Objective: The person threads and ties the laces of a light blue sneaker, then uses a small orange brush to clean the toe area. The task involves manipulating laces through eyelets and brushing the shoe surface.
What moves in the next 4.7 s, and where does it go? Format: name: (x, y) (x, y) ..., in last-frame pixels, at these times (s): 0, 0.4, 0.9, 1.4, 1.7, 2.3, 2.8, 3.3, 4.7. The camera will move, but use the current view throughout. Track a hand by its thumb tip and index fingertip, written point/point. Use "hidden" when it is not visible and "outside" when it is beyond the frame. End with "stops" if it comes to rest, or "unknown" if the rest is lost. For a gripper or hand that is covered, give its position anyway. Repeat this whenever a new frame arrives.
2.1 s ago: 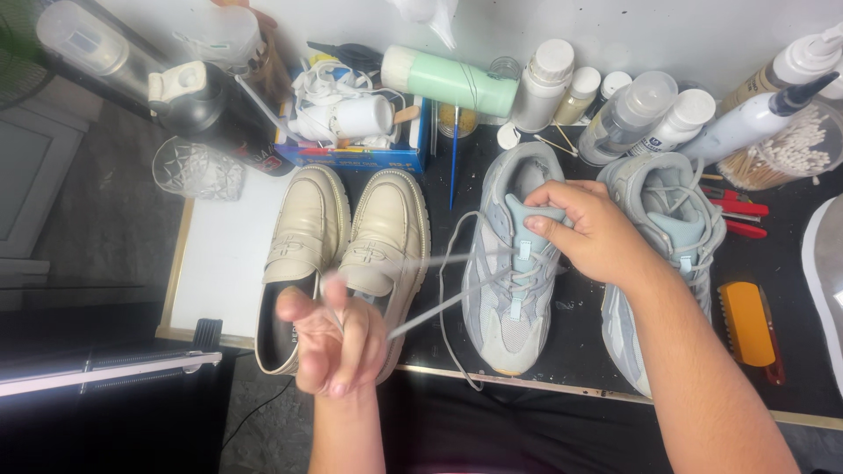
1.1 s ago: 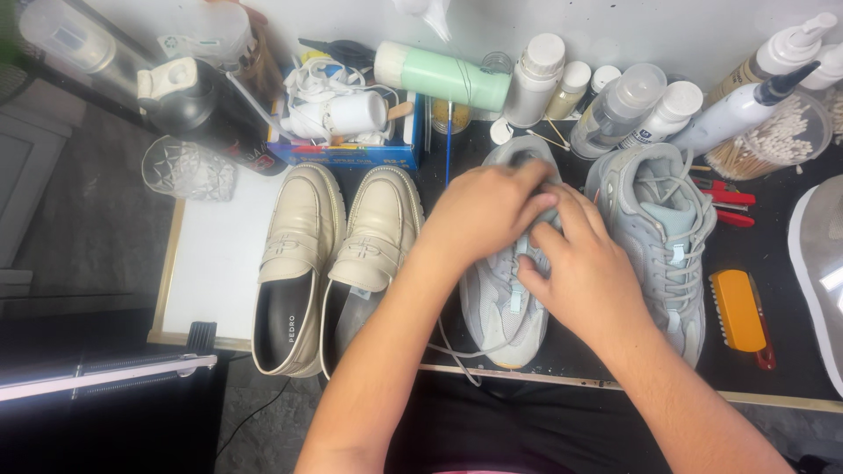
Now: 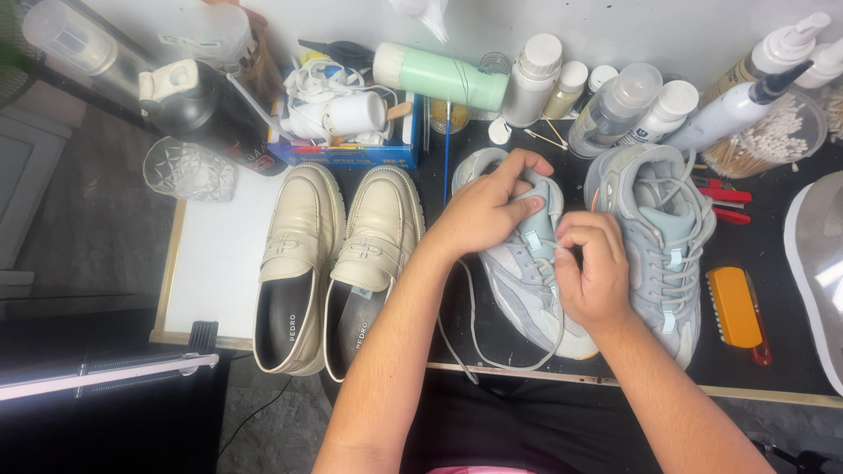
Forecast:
grey shoelace: (543, 287) (546, 285) (545, 272) (546, 271) (555, 263) (597, 259) (586, 273) (553, 289) (522, 294)
left hand: (538, 204)/(542, 170) (539, 209)/(540, 182) (538, 213)/(543, 182) (541, 217)/(549, 184) (543, 219)/(556, 186) (540, 217)/(556, 186) (543, 218)/(559, 187) (540, 218)/(554, 185) (504, 277)/(499, 270)
right hand: (558, 244)/(563, 242) (550, 245)/(573, 239) (600, 230)/(603, 228) (616, 250)/(636, 190) (697, 253)/(706, 214) (835, 262)/(828, 238) (712, 272)/(707, 262) (581, 257)/(587, 254) (528, 277)/(529, 267)

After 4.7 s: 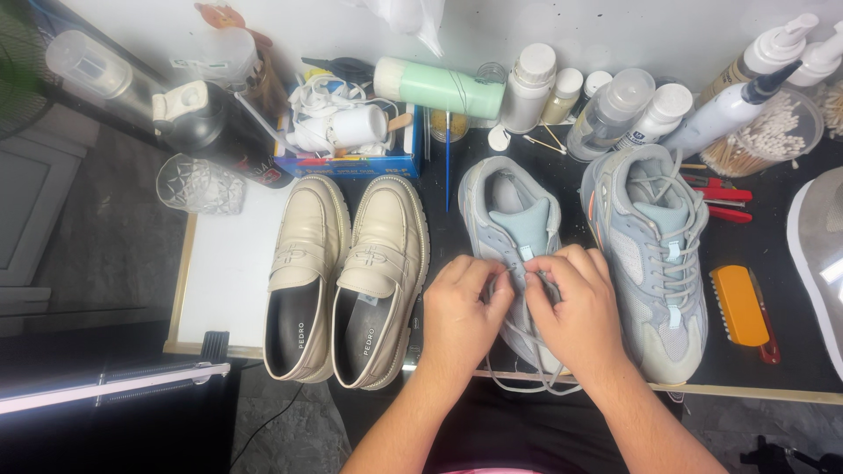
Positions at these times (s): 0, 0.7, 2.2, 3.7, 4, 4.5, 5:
grey shoelace: (523, 296) (521, 290) (560, 271) (540, 266) (536, 266) (538, 269) (486, 264)
left hand: (505, 280)/(500, 273) (503, 269)/(515, 254) (514, 267)/(511, 256) (546, 211)/(525, 213) (540, 211)/(514, 219) (528, 235)/(520, 207) (438, 237)/(450, 238)
right hand: (529, 279)/(529, 270) (533, 271)/(529, 262) (839, 256)/outside (556, 254)/(563, 253) (557, 257)/(561, 258) (553, 264)/(570, 249) (571, 313)/(579, 267)

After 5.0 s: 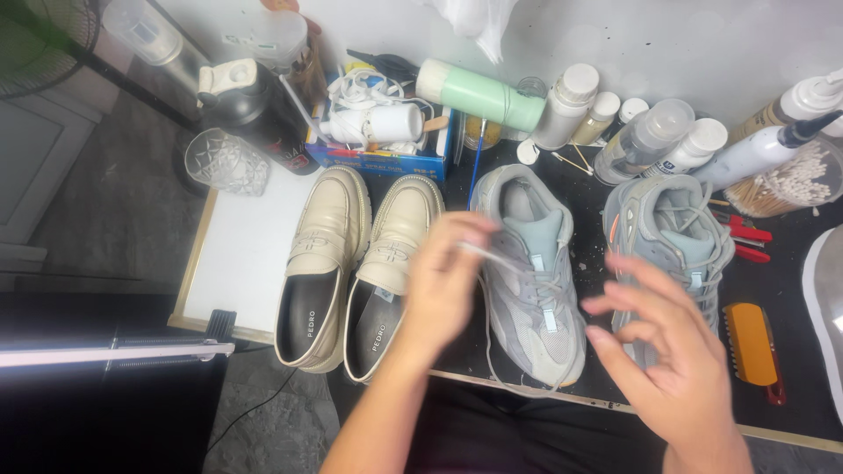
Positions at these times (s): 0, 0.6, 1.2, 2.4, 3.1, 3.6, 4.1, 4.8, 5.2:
light blue sneaker: (529, 276) (529, 276) (529, 276) (511, 309) (512, 307) (514, 286) (522, 285) stops
grey shoelace: (520, 274) (531, 285) (550, 291) (528, 302) (455, 278) (492, 286) (467, 290) (533, 269) (531, 262)
left hand: (476, 241)/(486, 243) (460, 320)/(451, 298) (550, 310)/(539, 295) (518, 287)/(524, 267) (88, 287)/(86, 306) (413, 276)/(411, 266) (544, 301)/(539, 299) (535, 281)/(530, 272) (541, 272)/(525, 273)
right hand: (601, 333)/(616, 289) (556, 328)/(559, 315) (567, 320)/(568, 305) (539, 287)/(528, 243) (548, 271)/(542, 261) (556, 255)/(550, 249) (557, 259)/(555, 251) (557, 284)/(547, 273) (551, 272)/(545, 267)

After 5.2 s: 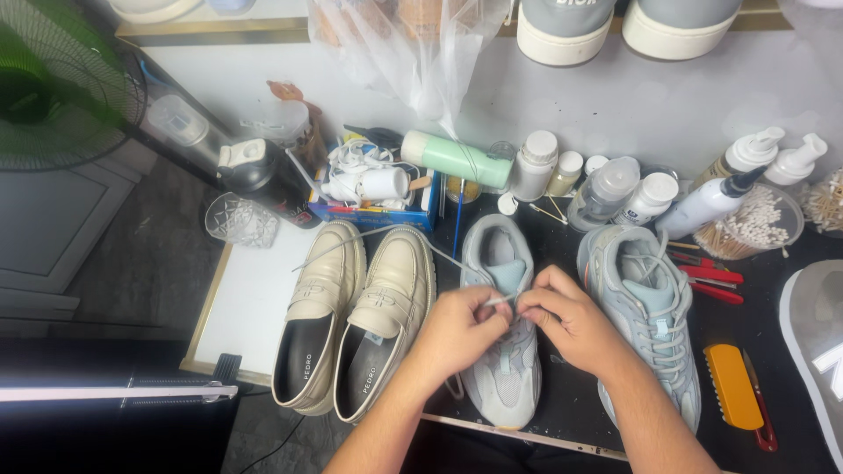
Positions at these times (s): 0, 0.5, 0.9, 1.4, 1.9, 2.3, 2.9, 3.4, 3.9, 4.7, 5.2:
light blue sneaker: (499, 321) (504, 325) (502, 324) (498, 323) (496, 323) (505, 325) (522, 331) (529, 333) stops
grey shoelace: (504, 305) (513, 312) (506, 307) (506, 308) (516, 313) (517, 329) (529, 323) (536, 328) stops
left hand: (511, 313)/(500, 315) (509, 312)/(505, 297) (504, 305)/(499, 297) (502, 316)/(500, 309) (529, 325)/(520, 320) (510, 284)/(504, 268) (534, 291)/(533, 275) (541, 285)/(527, 278) stops
right hand: (525, 314)/(520, 310) (527, 316)/(526, 306) (531, 299)/(525, 288) (535, 298)/(531, 290) (533, 308)/(526, 308) (536, 298)/(534, 289) (546, 311)/(545, 300) (552, 319)/(552, 304) (548, 325)/(544, 316) (539, 324)/(536, 313) (539, 330)/(530, 317)

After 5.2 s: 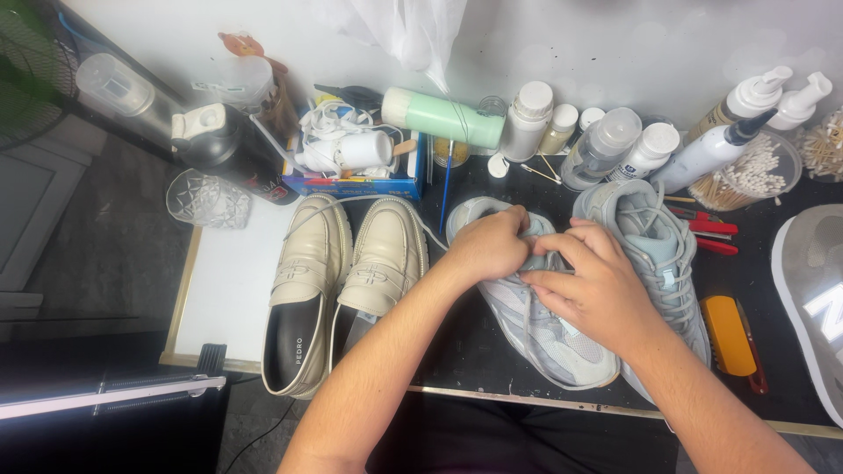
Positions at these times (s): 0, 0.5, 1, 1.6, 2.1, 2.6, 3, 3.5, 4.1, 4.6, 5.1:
light blue sneaker: (531, 295) (534, 292) (525, 292) (521, 292) (504, 288) (507, 289) (507, 287) (499, 286) (507, 289) stops
grey shoelace: (533, 292) (534, 295) (540, 275) (406, 260) (471, 273) (510, 292) (511, 291) (505, 295) (511, 295) (491, 286) (435, 286)
left hand: (533, 242)/(521, 230) (544, 248)/(535, 230) (527, 270)/(534, 267) (149, 202)/(194, 185) (430, 249)/(419, 224) (496, 277)/(489, 272) (491, 278)/(492, 270) (499, 265)/(482, 252) (506, 270)/(497, 268) (446, 263)/(448, 251) (289, 252)/(349, 225)
right hand: (537, 290)/(527, 277) (545, 284)/(549, 276) (561, 237)/(558, 212) (540, 242)/(522, 234) (528, 273)/(536, 262) (531, 293)/(536, 281) (532, 292)/(533, 277) (527, 254)/(523, 238) (520, 250)/(515, 240) (524, 251)/(520, 246) (527, 253)/(522, 236)

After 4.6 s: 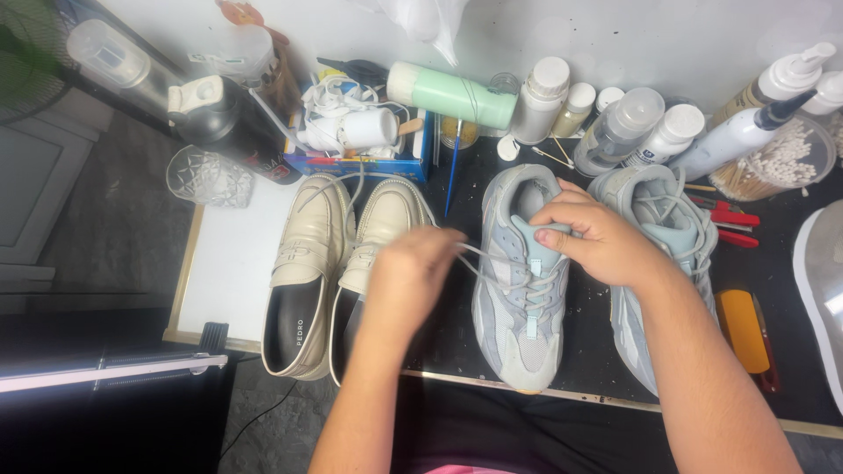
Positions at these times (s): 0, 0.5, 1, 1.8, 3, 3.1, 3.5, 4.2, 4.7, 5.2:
grey shoelace: (503, 274) (445, 273) (472, 307) (506, 285) (514, 284) (514, 284) (515, 284) (523, 281) (522, 281) (585, 247)
left hand: (456, 249)/(459, 237) (294, 235)/(356, 208) (494, 312)/(494, 293) (501, 269)/(492, 256) (511, 271)/(506, 262) (512, 271)/(507, 262) (508, 272)/(503, 262) (518, 268)/(522, 246) (518, 272)/(520, 250) (489, 266)/(517, 246)
right hand: (539, 238)/(534, 233) (541, 241)/(538, 223) (515, 288)/(506, 268) (538, 243)/(533, 228) (536, 270)/(534, 254) (537, 271)/(535, 254) (536, 270)/(536, 258) (536, 272)/(532, 256) (534, 272)/(534, 260) (835, 203)/(832, 195)

